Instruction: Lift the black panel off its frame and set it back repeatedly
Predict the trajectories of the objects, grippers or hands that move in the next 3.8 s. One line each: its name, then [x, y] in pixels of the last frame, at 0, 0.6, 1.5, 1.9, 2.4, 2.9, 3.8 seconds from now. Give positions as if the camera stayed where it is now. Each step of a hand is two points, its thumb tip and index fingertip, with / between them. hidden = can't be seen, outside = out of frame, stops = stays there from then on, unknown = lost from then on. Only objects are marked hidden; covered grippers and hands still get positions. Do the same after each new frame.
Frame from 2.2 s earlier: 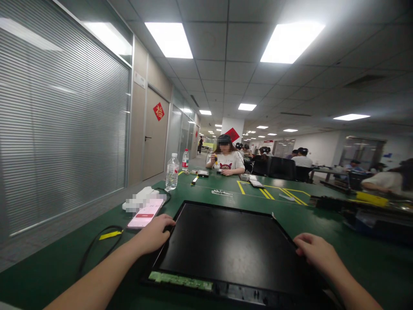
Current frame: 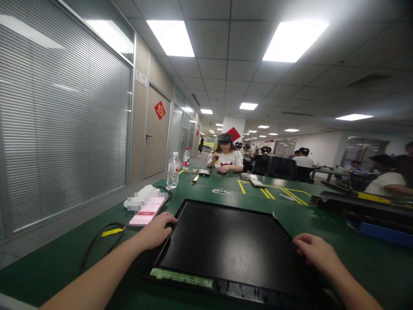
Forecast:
black flat panel: [232, 239] [232, 239] [231, 240] [231, 233] [230, 228] stops
left hand: [169, 229]/[179, 224] [168, 229]/[180, 223] [168, 227]/[172, 228] [173, 218]/[177, 210] [179, 216]/[177, 204] [183, 220]/[185, 216] [186, 218]/[185, 218]

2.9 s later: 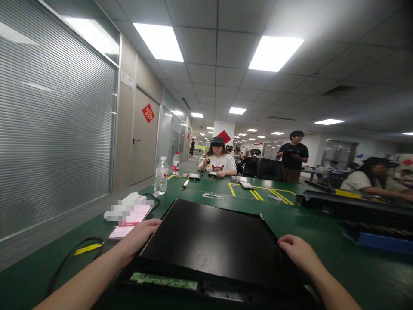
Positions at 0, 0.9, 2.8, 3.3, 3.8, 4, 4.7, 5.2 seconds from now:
black flat panel: [217, 234] [219, 233] [229, 222] [269, 223] [304, 224] [308, 224] [300, 225] [297, 225]
left hand: [167, 229]/[169, 224] [170, 227]/[170, 227] [167, 216]/[172, 216] [168, 234]/[171, 226] [169, 238]/[171, 232] [169, 239]/[171, 233] [167, 243]/[171, 238] [166, 243]/[171, 238]
right hand: [282, 243]/[278, 244] [282, 243]/[277, 244] [289, 226]/[289, 230] unknown

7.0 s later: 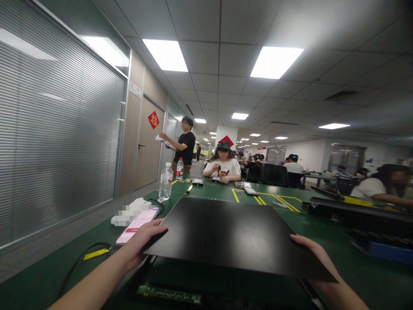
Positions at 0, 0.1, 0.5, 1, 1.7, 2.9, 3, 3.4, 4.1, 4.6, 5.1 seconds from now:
black flat panel: [229, 231] [228, 231] [223, 234] [221, 235] [221, 240] [223, 244] stops
left hand: [172, 225]/[176, 219] [172, 225]/[175, 221] [170, 225]/[174, 221] [172, 226]/[175, 222] [173, 229]/[177, 223] [177, 237]/[181, 227] [177, 237]/[181, 229] [176, 239]/[180, 232] [176, 242]/[184, 231] [177, 242]/[185, 231] [175, 232]/[177, 225]

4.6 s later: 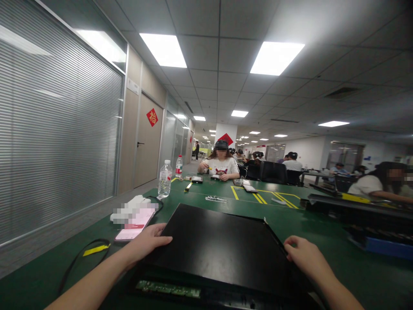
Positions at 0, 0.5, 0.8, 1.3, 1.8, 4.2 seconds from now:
left hand: [175, 238]/[183, 227] [174, 228]/[176, 222] [173, 230]/[175, 225] [172, 240]/[176, 232] [123, 219]/[136, 201] [142, 191]/[142, 183]

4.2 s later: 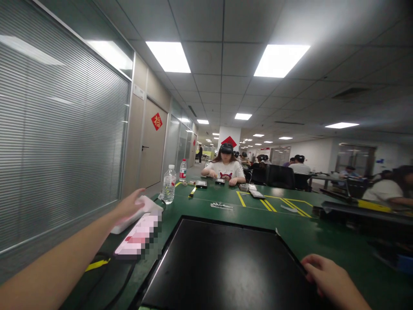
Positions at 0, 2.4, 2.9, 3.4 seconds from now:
white power strip: [132, 216] [142, 212] [130, 216] [130, 216]
left hand: [144, 201]/[144, 191] [150, 198]/[146, 202] [143, 201]/[142, 200] [122, 199]/[121, 204]
right hand: [305, 262]/[301, 265] [299, 252]/[295, 256] [282, 236]/[278, 238] [127, 228]/[158, 207]

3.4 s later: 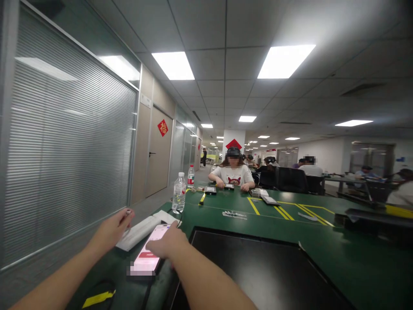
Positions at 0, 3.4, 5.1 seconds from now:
smartphone with pink screen: [151, 250] [160, 243] [173, 247]
white power strip: [142, 231] [141, 229] [151, 241]
left hand: [136, 215]/[135, 220] [145, 235]/[140, 231] [170, 225]/[171, 218]
right hand: [143, 250]/[172, 222] [142, 238]/[183, 220] [198, 216]/[199, 222]

